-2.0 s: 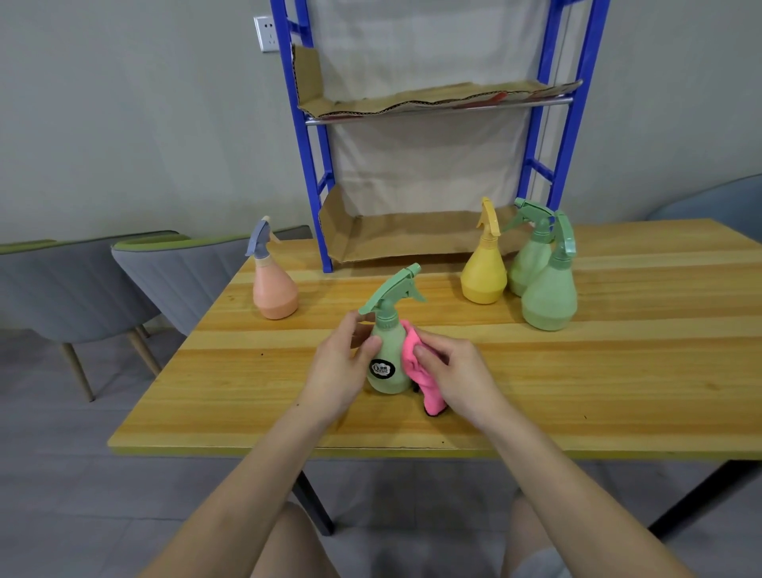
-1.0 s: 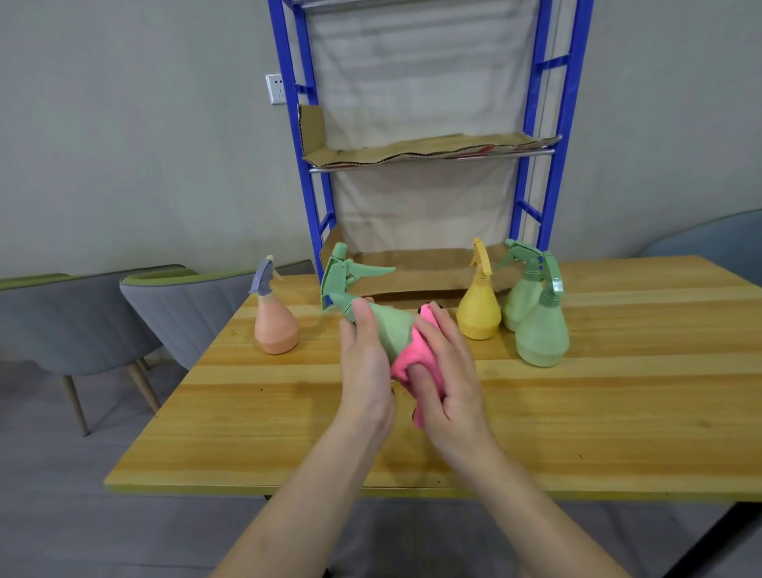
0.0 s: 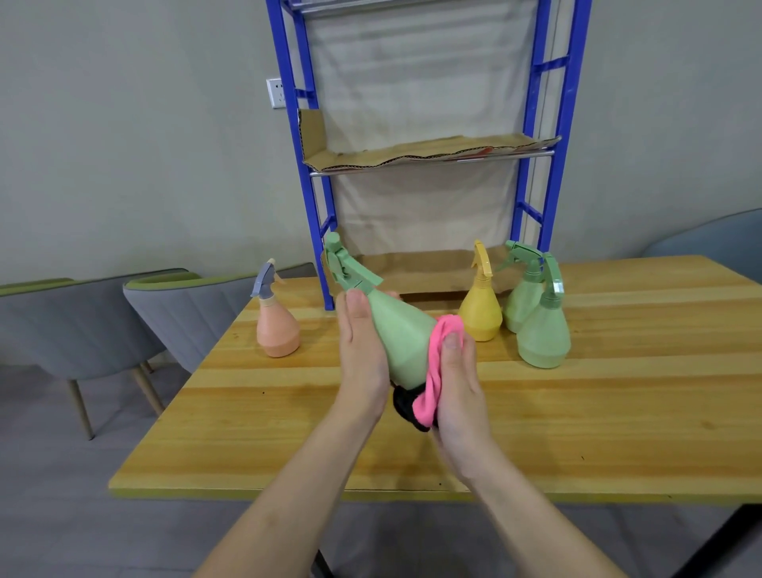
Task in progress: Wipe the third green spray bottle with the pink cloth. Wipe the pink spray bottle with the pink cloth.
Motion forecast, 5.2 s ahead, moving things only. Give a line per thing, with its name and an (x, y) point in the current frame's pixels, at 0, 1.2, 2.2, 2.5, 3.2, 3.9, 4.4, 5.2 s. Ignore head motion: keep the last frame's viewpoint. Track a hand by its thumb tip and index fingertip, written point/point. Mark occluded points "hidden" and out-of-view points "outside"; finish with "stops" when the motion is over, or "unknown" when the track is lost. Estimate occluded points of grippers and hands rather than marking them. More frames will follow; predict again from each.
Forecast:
green spray bottle with black sticker: (394, 325) (406, 327) (415, 332) (399, 330) (485, 334) (489, 316) stops
pink cloth with black trim: (432, 373) (440, 386) (444, 399) (462, 402) (558, 380) (502, 366) (357, 340) (370, 328)
pink spray bottle: (276, 318) (276, 318) (276, 318) (276, 318) (276, 318) (276, 318) (276, 318) (310, 336)
left hand: (355, 287)/(382, 288) (398, 291)/(405, 286) (426, 324)/(418, 294) (403, 321)/(394, 301) (491, 325)/(476, 309) (436, 327)/(432, 318) (260, 322)/(259, 315) (311, 313)/(302, 309)
right hand: (451, 333)/(431, 320) (462, 332)/(430, 319) (459, 345)/(425, 350) (467, 366)/(454, 370) (570, 343)/(570, 340) (507, 338)/(514, 328) (357, 315)/(356, 305) (373, 307)/(366, 291)

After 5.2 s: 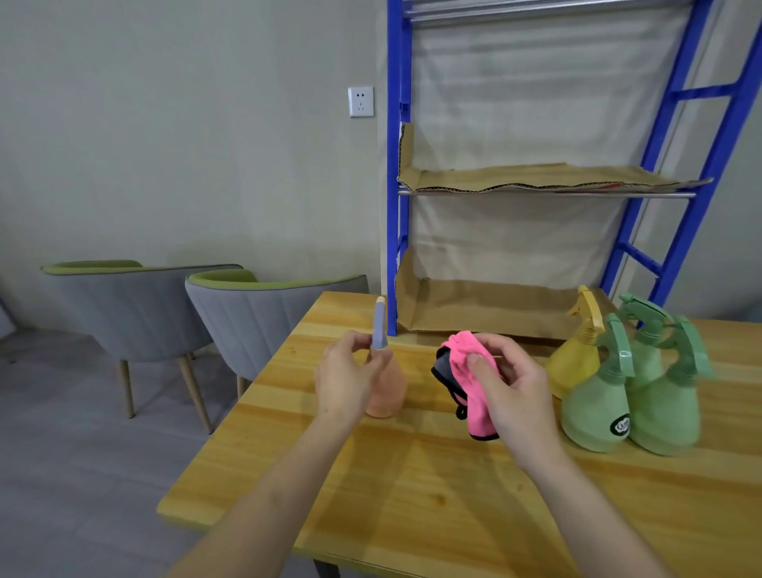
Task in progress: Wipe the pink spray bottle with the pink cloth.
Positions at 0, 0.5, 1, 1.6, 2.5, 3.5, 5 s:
pink cloth with black trim: (467, 383) (517, 372) (532, 376) (523, 374) (515, 409) (513, 419) (482, 396)
pink spray bottle: (383, 372) (468, 430) (466, 433) (460, 439) (461, 451) (462, 454) (472, 451)
left hand: (387, 347)/(378, 340) (481, 403)/(455, 392) (431, 362)/(432, 345) (439, 360)/(442, 350) (427, 378)/(435, 374) (429, 374)/(432, 370) (437, 376)/(447, 384)
right hand: (471, 357)/(466, 339) (517, 353)/(508, 335) (524, 353)/(508, 341) (507, 341)/(498, 336) (465, 383)/(484, 387) (467, 386)/(486, 396) (453, 403)/(450, 370)

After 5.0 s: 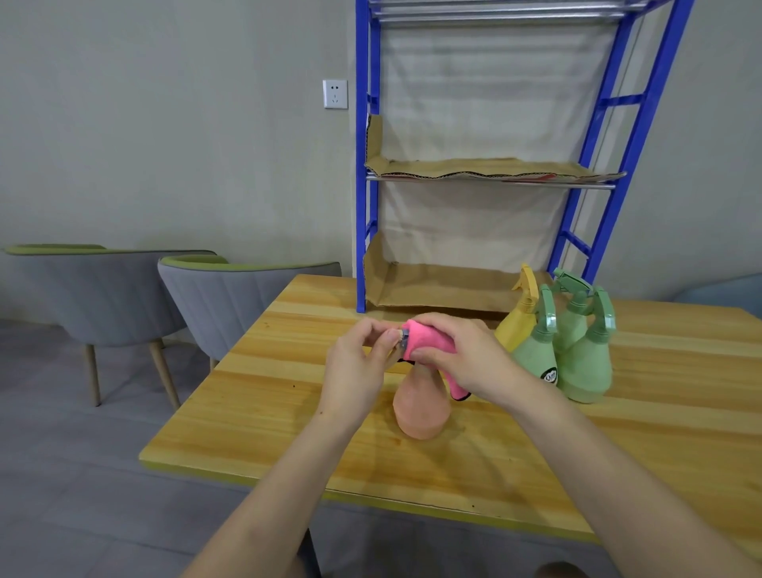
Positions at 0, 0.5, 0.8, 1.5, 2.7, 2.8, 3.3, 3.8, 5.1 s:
pink cloth with black trim: (431, 347) (429, 348) (422, 346) (420, 348) (449, 355) (454, 358) (445, 367) (448, 369) (454, 373)
left hand: (393, 329)/(402, 336) (392, 329)/(400, 333) (396, 328)/(403, 332) (393, 329)/(400, 334) (397, 327)/(398, 321) (396, 326)/(398, 321) (398, 327)/(399, 323) (396, 329)/(401, 324) (403, 321)/(412, 317)
right hand: (407, 352)/(405, 326) (410, 350)/(406, 331) (407, 337)/(405, 337) (406, 354)/(408, 329) (435, 342)/(432, 322) (442, 342)/(433, 321) (426, 360)/(429, 331) (427, 362)/(428, 340) (433, 361)/(444, 337)

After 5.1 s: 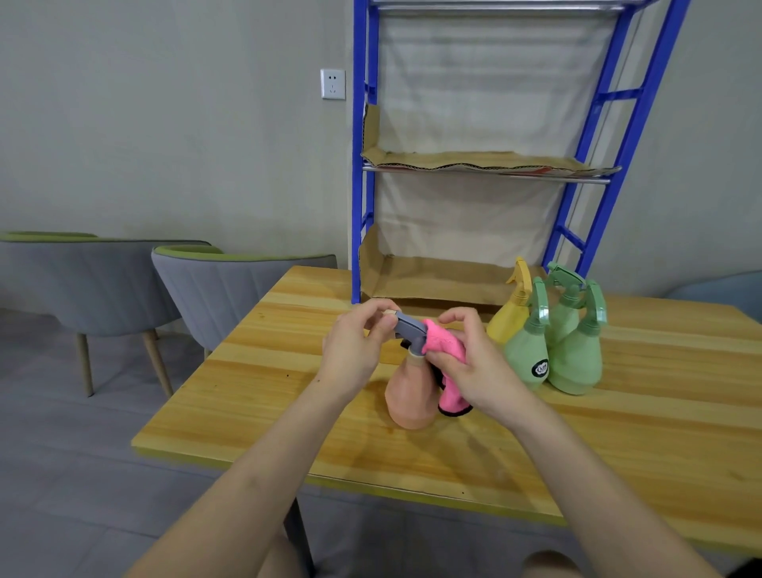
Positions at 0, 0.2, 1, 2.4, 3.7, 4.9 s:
pink cloth with black trim: (446, 362) (457, 370) (461, 369) (423, 372) (419, 385) (487, 382)
left hand: (397, 310)/(406, 306) (392, 312)/(399, 297) (407, 322)/(424, 317) (411, 325)/(434, 340) (408, 323)/(419, 350) (401, 320)/(413, 317)
right hand: (426, 351)/(437, 326) (446, 350)/(449, 333) (473, 337)/(460, 319) (422, 347)/(417, 347) (417, 354)/(420, 361) (498, 350)/(495, 337)

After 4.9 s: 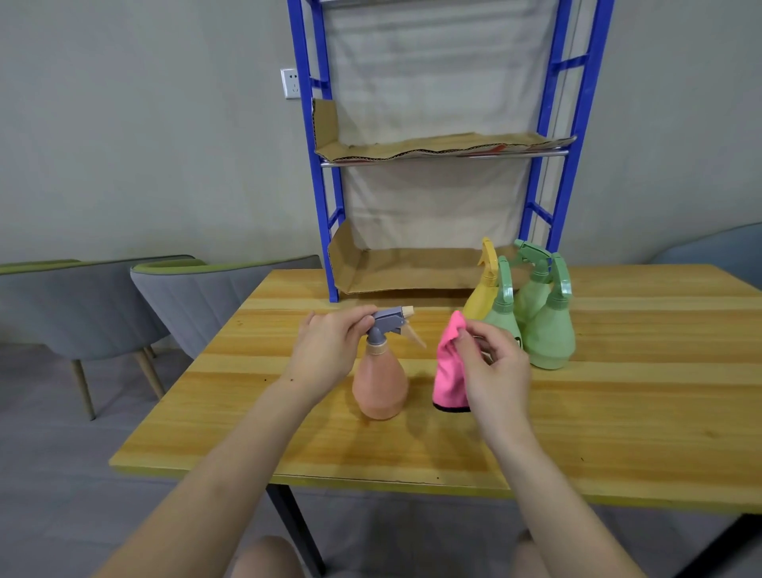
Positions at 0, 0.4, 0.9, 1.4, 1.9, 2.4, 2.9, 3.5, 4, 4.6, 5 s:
pink cloth with black trim: (451, 367) (411, 351) (411, 358) (409, 348) (439, 383) (410, 357) (424, 369) (412, 391) (391, 390) (390, 388) (403, 402)
left hand: (364, 314)/(377, 310) (367, 317)/(377, 310) (366, 319)/(375, 315) (366, 320)/(374, 314) (366, 321)/(373, 314) (366, 321)/(373, 314) (366, 320)/(373, 313) (374, 324)/(374, 314) (371, 347)/(373, 348) stops
right hand: (460, 334)/(456, 321) (407, 333)/(402, 318) (409, 335)/(412, 343) (410, 339)/(419, 343) (443, 356)/(437, 368) (410, 338)/(405, 340) (426, 344)/(423, 359) (424, 363)/(421, 347) (404, 366)/(387, 346) (385, 375)/(391, 338) (399, 394)/(407, 354)

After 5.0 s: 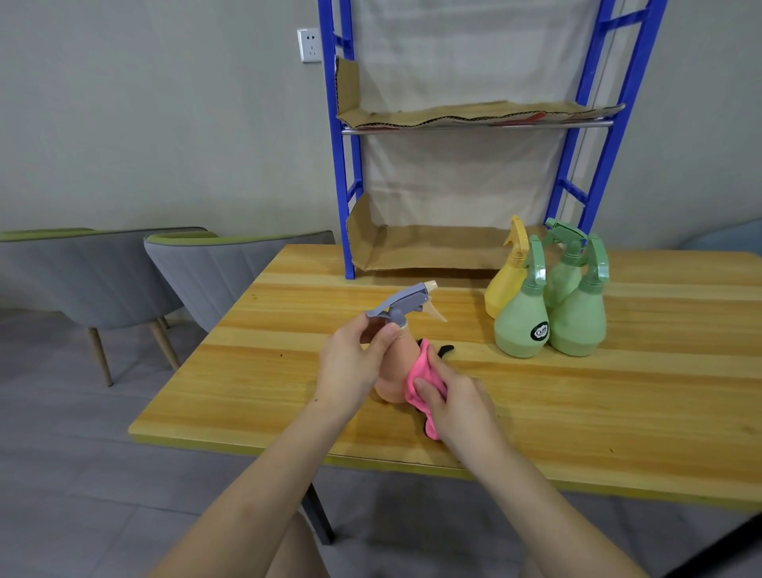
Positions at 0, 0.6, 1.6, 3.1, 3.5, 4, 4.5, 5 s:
pink cloth with black trim: (424, 384) (426, 386) (433, 381) (422, 362) (435, 380) (437, 383) (435, 381) (428, 371)
left hand: (391, 323)/(390, 323) (392, 321)/(389, 320) (398, 329)/(400, 319) (395, 341)/(399, 326) (397, 341)/(401, 326) (401, 342)/(398, 325) (389, 342)/(393, 334) (397, 354)/(391, 331)
right hand: (420, 375)/(429, 335) (416, 377)/(426, 338) (427, 378)/(431, 332) (412, 350)/(419, 311) (424, 371)/(432, 335) (428, 378)/(435, 338) (424, 375)/(431, 338) (417, 359)/(422, 322)

